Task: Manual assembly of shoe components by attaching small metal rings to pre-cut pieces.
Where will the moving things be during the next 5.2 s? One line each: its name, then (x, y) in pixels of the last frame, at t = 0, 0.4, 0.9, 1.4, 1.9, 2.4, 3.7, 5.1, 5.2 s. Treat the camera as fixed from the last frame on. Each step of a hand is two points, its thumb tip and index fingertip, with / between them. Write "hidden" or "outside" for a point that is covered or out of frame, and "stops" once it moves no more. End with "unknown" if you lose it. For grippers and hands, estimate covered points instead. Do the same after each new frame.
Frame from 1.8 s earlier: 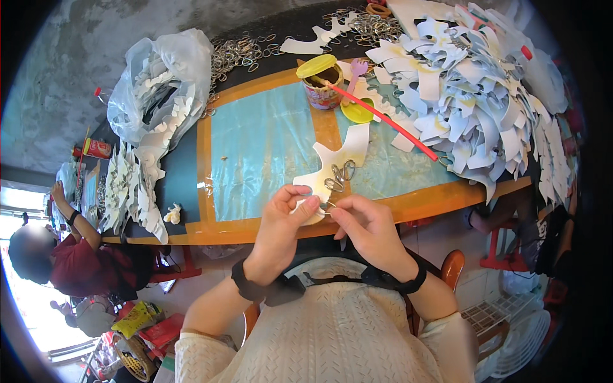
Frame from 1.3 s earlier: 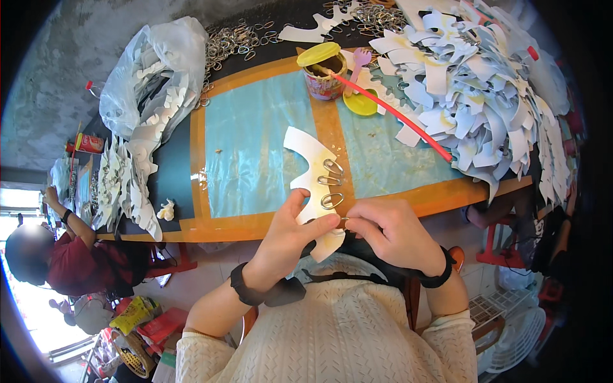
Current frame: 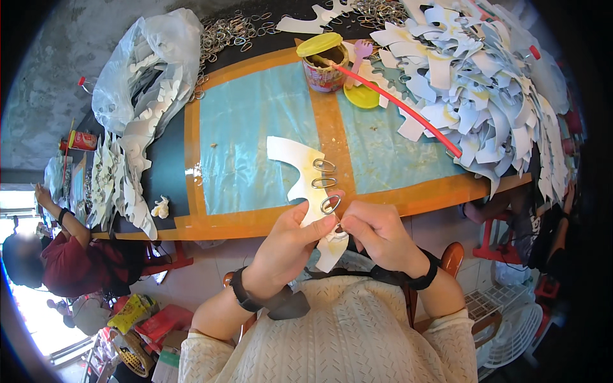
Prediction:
white shoe piece with metal rings: (314, 193) (317, 191) (319, 190) (321, 191) (316, 191) (315, 194) (323, 203) (339, 207) (340, 209)
left hand: (334, 217)/(338, 195) (335, 225)/(331, 192) (335, 228)/(336, 195) (342, 239)/(337, 205) (320, 207)/(332, 198) (334, 222)/(327, 192) (245, 187)/(302, 183) (336, 207)/(330, 201) (338, 209)/(332, 205)
right hand: (343, 224)/(349, 229) (348, 212)/(353, 220) (344, 207)/(353, 227) (346, 210)/(348, 225) (348, 220)/(356, 224) (347, 216)/(355, 222) (354, 196)/(352, 196) (354, 207)/(352, 193) (355, 214)/(357, 200)

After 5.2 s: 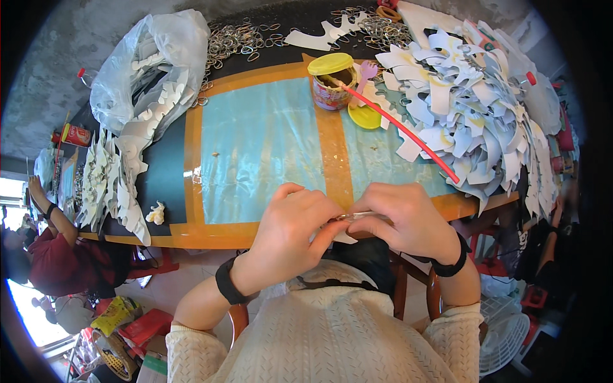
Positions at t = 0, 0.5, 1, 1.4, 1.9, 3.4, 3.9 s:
white shoe piece with metal rings: (343, 224) (346, 229) (343, 231) (350, 233) (345, 223) (336, 204) (339, 206)
left hand: (340, 224)/(336, 220) (344, 228)/(340, 225) (341, 227)/(336, 225) (341, 230)/(342, 229) (338, 213)/(336, 214) (328, 199)/(335, 199) (331, 203)/(320, 161)
right hand: (357, 229)/(359, 216) (360, 221)/(366, 222) (360, 214)/(361, 218) (357, 215)/(360, 215) (378, 172)/(362, 183) (347, 200)/(354, 191) (343, 192)/(347, 191)

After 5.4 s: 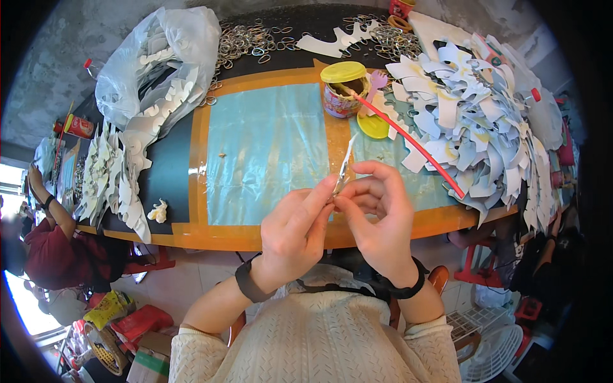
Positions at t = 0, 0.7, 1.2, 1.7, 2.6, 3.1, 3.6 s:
white shoe piece with metal rings: (337, 194) (332, 214) (338, 206) (344, 209) (342, 207) (344, 209) (336, 202)
left hand: (322, 204)/(325, 172) (326, 205)/(311, 158) (327, 209)/(322, 170) (336, 210)/(338, 170) (339, 217)/(340, 163) (342, 218)/(340, 163) (329, 200)/(316, 153)
right hand: (340, 200)/(355, 169) (357, 199)/(351, 169) (346, 209)/(354, 170) (349, 207)/(363, 187) (354, 205)/(379, 165) (354, 201)/(384, 163) (358, 199)/(369, 169)

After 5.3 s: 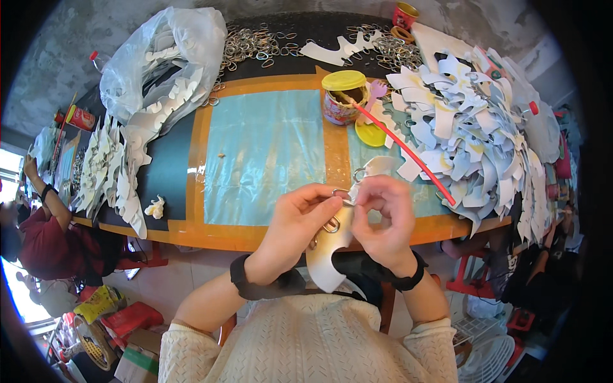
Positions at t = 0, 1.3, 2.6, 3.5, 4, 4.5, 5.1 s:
white shoe piece with metal rings: (344, 218) (335, 218) (339, 215) (341, 221) (350, 231) (352, 235) (350, 236)
left hand: (334, 204)/(339, 196) (332, 203)/(328, 186) (335, 208)/(334, 198) (336, 206)/(336, 206) (352, 209)/(346, 212) (355, 213)/(351, 216) (346, 211)/(346, 212)
right hand: (353, 207)/(362, 175) (344, 213)/(353, 179) (346, 209)/(356, 198) (352, 231)/(351, 225) (363, 220)/(383, 186) (359, 233)/(375, 207) (365, 242)/(371, 220)

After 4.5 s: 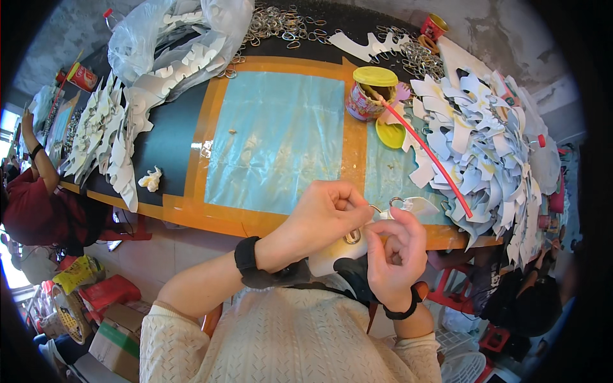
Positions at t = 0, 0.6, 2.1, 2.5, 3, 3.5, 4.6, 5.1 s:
white shoe piece with metal rings: (364, 234) (363, 234) (357, 200) (360, 201) (364, 209) (368, 207) (333, 187) (340, 193)
left hand: (370, 211)/(364, 214) (361, 208)/(360, 209) (350, 210)/(335, 159) (353, 211)/(350, 199) (355, 216)/(356, 205) (352, 219)/(359, 204) (316, 174)/(323, 179) (289, 194)/(286, 189)
right hand: (370, 232)/(392, 208) (375, 242)/(388, 221) (374, 220)/(396, 181) (367, 212)/(398, 168) (369, 211)/(402, 174) (372, 206)/(406, 157) (350, 241)/(360, 197) (393, 197)/(376, 177)

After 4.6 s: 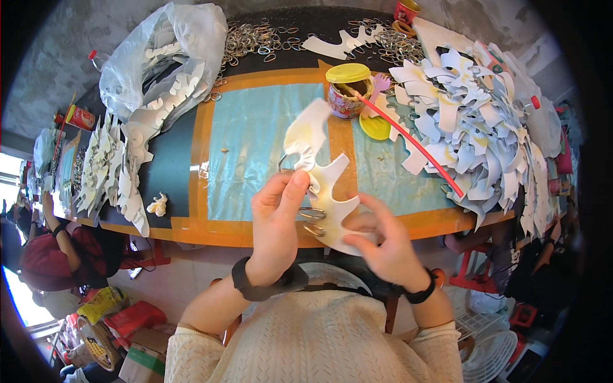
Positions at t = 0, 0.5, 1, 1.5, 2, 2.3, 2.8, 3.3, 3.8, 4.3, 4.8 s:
white shoe piece with metal rings: (322, 188) (334, 192) (334, 188) (334, 190) (332, 190) (333, 188) (335, 187) stops
left hand: (301, 178)/(310, 182) (285, 201)/(281, 196) (318, 195)/(317, 187) (319, 195)/(317, 191) (317, 184)/(311, 183) (316, 184)/(313, 182) (311, 194)/(313, 184) (306, 220)/(321, 191) (309, 211)/(322, 188) (307, 219)/(321, 194) (310, 216)/(327, 194)
right hand: (348, 238)/(352, 194) (388, 188)/(367, 171) (332, 201)/(338, 185) (336, 195)/(339, 182) (342, 189)/(338, 187) (341, 192)/(332, 191) (346, 197)/(334, 188) (351, 200)/(335, 188) (355, 184)/(334, 185) (352, 196)/(339, 190) (355, 190)/(349, 186)

